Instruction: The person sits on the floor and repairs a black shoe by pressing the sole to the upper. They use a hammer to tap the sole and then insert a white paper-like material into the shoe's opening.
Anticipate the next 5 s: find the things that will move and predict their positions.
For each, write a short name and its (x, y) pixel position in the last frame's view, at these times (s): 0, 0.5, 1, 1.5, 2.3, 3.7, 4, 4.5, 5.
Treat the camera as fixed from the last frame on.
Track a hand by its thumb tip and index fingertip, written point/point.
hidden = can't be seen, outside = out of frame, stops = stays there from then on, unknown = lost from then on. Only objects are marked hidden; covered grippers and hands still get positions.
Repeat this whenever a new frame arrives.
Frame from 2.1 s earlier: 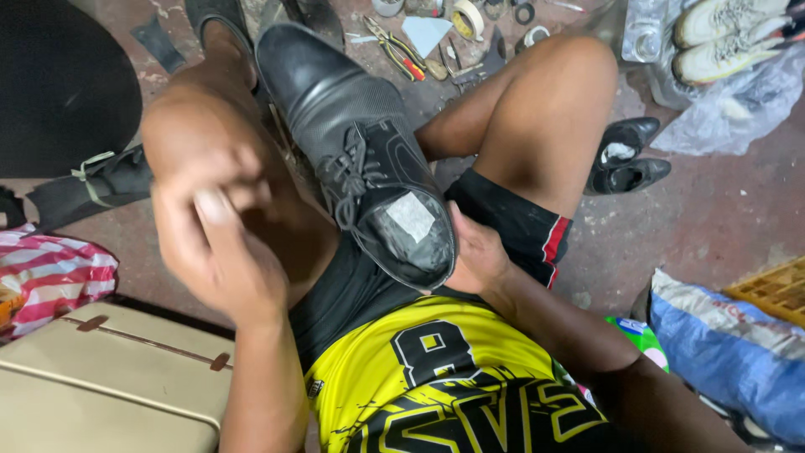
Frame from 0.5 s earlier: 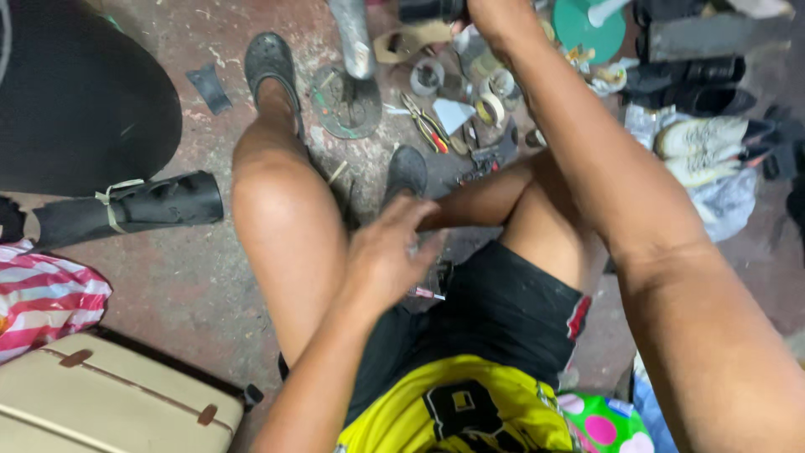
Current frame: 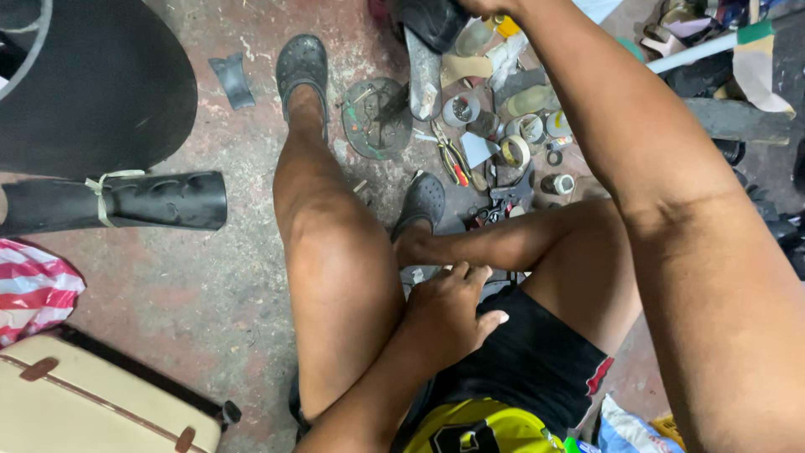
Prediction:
black lace-up leather shoe: (431, 19) (433, 51) (430, 37) (430, 37) (430, 37) (442, 55) (438, 55) (456, 60) (466, 68)
wooden-handled claw hammer: hidden hidden (458, 282) (458, 282) (457, 262) (705, 82) (556, 86) (489, 71) (582, 78)
left hand: (500, 319)/(485, 269) (505, 322)/(486, 274) (490, 331)/(476, 284) (403, 326)/(402, 312) (432, 170)/(398, 125) (467, 128)/(406, 96) (465, 126)/(403, 96) (479, 132)/(407, 91) (488, 126)/(426, 59)
right hand: (479, 7)/outside (423, 153)/(463, 80) (728, 294)/(747, 273) (483, 314)/(475, 307) (450, 273)/(450, 259) (571, 112)/(586, 97) (509, 116)/(514, 100) (493, 105)/(509, 87) (558, 98)/(542, 88)

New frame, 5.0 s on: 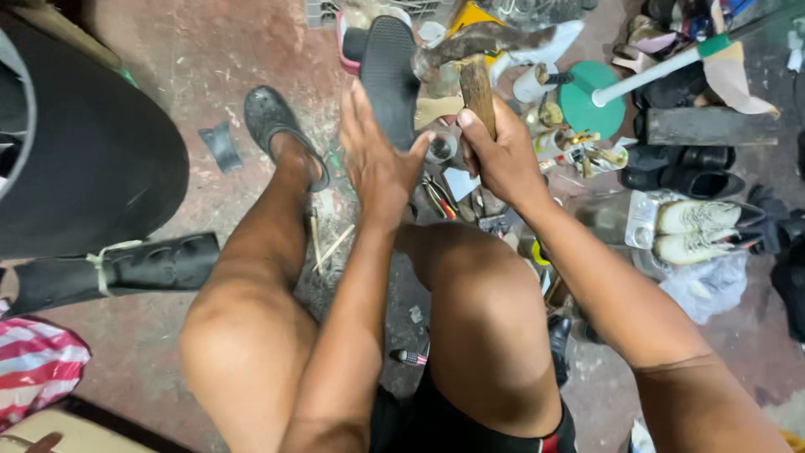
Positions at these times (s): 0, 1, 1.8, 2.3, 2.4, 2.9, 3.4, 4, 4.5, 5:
black lace-up leather shoe: (390, 91) (378, 92) (382, 114) (385, 136) (390, 140) (397, 147) (425, 134) (414, 127) (412, 103) (396, 103)
wooden-handled claw hammer: (475, 86) (508, 83) (444, 81) outside outside outside (400, 41) (409, 43) (406, 69) (424, 46)
left hand: (423, 140)/(346, 90) (409, 143)/(338, 85) (414, 125)/(355, 72) (418, 158)/(362, 116) (421, 160)/(365, 117) (428, 161)/(374, 125) (447, 149)/(386, 103) (434, 141)/(364, 111) (430, 133)/(363, 99) (430, 149)/(362, 130)
right hand: (461, 107)/(452, 99) (485, 114)/(474, 125) (452, 94)/(443, 102) (460, 38)/(450, 46) (451, 43)/(437, 28) (425, 40)/(421, 37) (423, 59)/(444, 42) (422, 65)/(443, 53) (418, 94)/(437, 77) (419, 92)/(436, 79)

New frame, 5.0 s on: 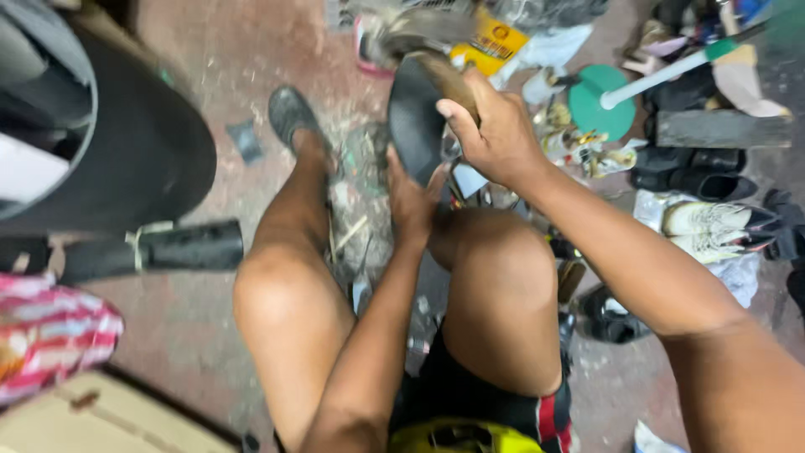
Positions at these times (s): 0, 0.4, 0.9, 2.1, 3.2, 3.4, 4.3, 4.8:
black lace-up leather shoe: (418, 126) (414, 109) (421, 101) (391, 89) (400, 84) (403, 82) (398, 101) (396, 109)
wooden-handled claw hammer: (447, 78) (434, 139) (406, 103) (431, 138) (423, 105) (415, 113) (445, 183) (429, 117)
left hand: (445, 169)/(385, 148) (435, 166)/(382, 143) (438, 166)/(387, 136) (371, 140)/(357, 123) (425, 150)/(362, 111) (419, 155)/(366, 107) (412, 135)/(360, 100) (414, 152)/(364, 119)
right hand: (440, 116)/(455, 107) (445, 152)/(454, 142) (425, 131)/(438, 125) (443, 155)/(447, 166) (437, 135)/(442, 134) (422, 135)/(427, 127) (453, 194)/(462, 184) (417, 145)/(426, 146)

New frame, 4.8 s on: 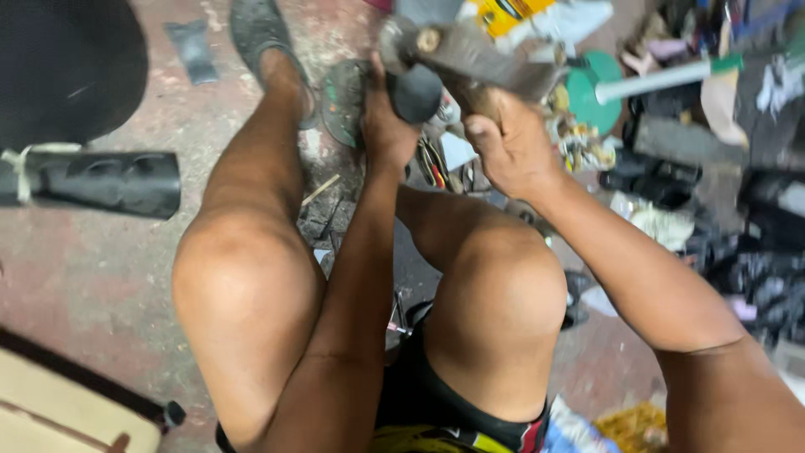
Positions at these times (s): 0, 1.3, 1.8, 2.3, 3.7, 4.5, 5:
black lace-up leather shoe: (419, 57) (424, 4) (416, 1) (411, 6) outside (544, 277) (512, 198)
wooden-handled claw hammer: (475, 86) (450, 142) (487, 90) (436, 37) hidden hidden hidden
left hand: (428, 113)/(378, 61) (406, 35)/(385, 7) (400, 48)/(382, 22) (422, 82)/(374, 32) outside (578, 360)/(617, 303) (605, 442)/(635, 423)
right hand: (455, 118)/(461, 118) (442, 150)/(441, 143) (474, 95)/(473, 103) (458, 90)/(463, 76) (472, 279)/(475, 260) (578, 298)/(517, 302) (544, 277)/(505, 264)

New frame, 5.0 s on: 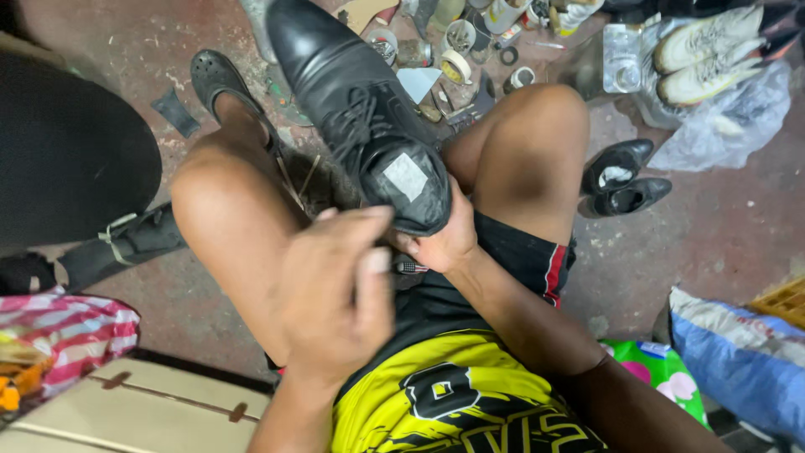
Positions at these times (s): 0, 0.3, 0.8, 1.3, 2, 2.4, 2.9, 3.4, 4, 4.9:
black lace-up leather shoe: (356, 113) (342, 116) (341, 132) (302, 157) (304, 174) (307, 165) (315, 157) (338, 144) (340, 143) (350, 141)
left hand: (378, 249)/(377, 219) (321, 222)/(314, 204) (330, 239)/(329, 228) (398, 248)/(395, 199) (399, 253)/(389, 219) (392, 220)/(391, 214) (407, 222)/(399, 219) (406, 226)/(420, 204) (416, 214)/(415, 213) (411, 246)/(406, 206)
right hand: (440, 166)/(391, 171) (431, 164)/(367, 193) (429, 167)/(377, 164) (414, 183)/(378, 196) (415, 195)/(387, 231) (422, 184)/(386, 222) (429, 180)/(390, 193) (447, 179)/(401, 186) (452, 176)/(408, 184) (448, 179)/(409, 177)

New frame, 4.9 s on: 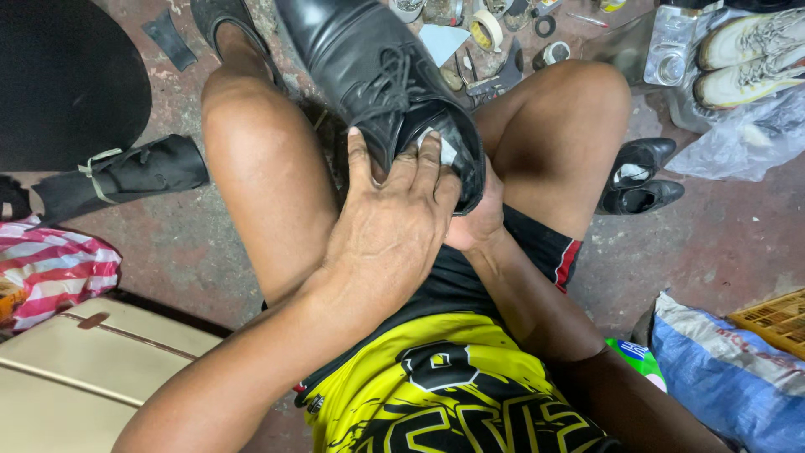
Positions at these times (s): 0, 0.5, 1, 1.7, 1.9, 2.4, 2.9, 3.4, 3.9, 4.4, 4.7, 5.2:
black lace-up leather shoe: (384, 88) (420, 83) (419, 91) (385, 83) (382, 84) (363, 104) (392, 91) (395, 84) (384, 108) (421, 161) (428, 213) (425, 171)
left hand: (436, 214)/(438, 170) (422, 222)/(414, 185) (439, 229)/(419, 204) (456, 224)/(443, 145) (454, 227)/(432, 125) (445, 212)/(418, 133) (441, 210)/(415, 138) (391, 166)/(402, 147) (395, 157)/(411, 136) (379, 152)/(400, 129) (338, 197)/(330, 117) (401, 219)/(417, 154)
right hand: (478, 148)/(437, 139) (486, 151)/(428, 131) (482, 155)/(431, 141) (461, 151)/(424, 143) (458, 150)/(416, 143) (444, 152)/(407, 146) (449, 149)/(404, 136) (417, 160)/(431, 92) (439, 118)/(399, 124) (468, 155)/(444, 133) (540, 136)/(480, 150) (535, 125)/(468, 125)

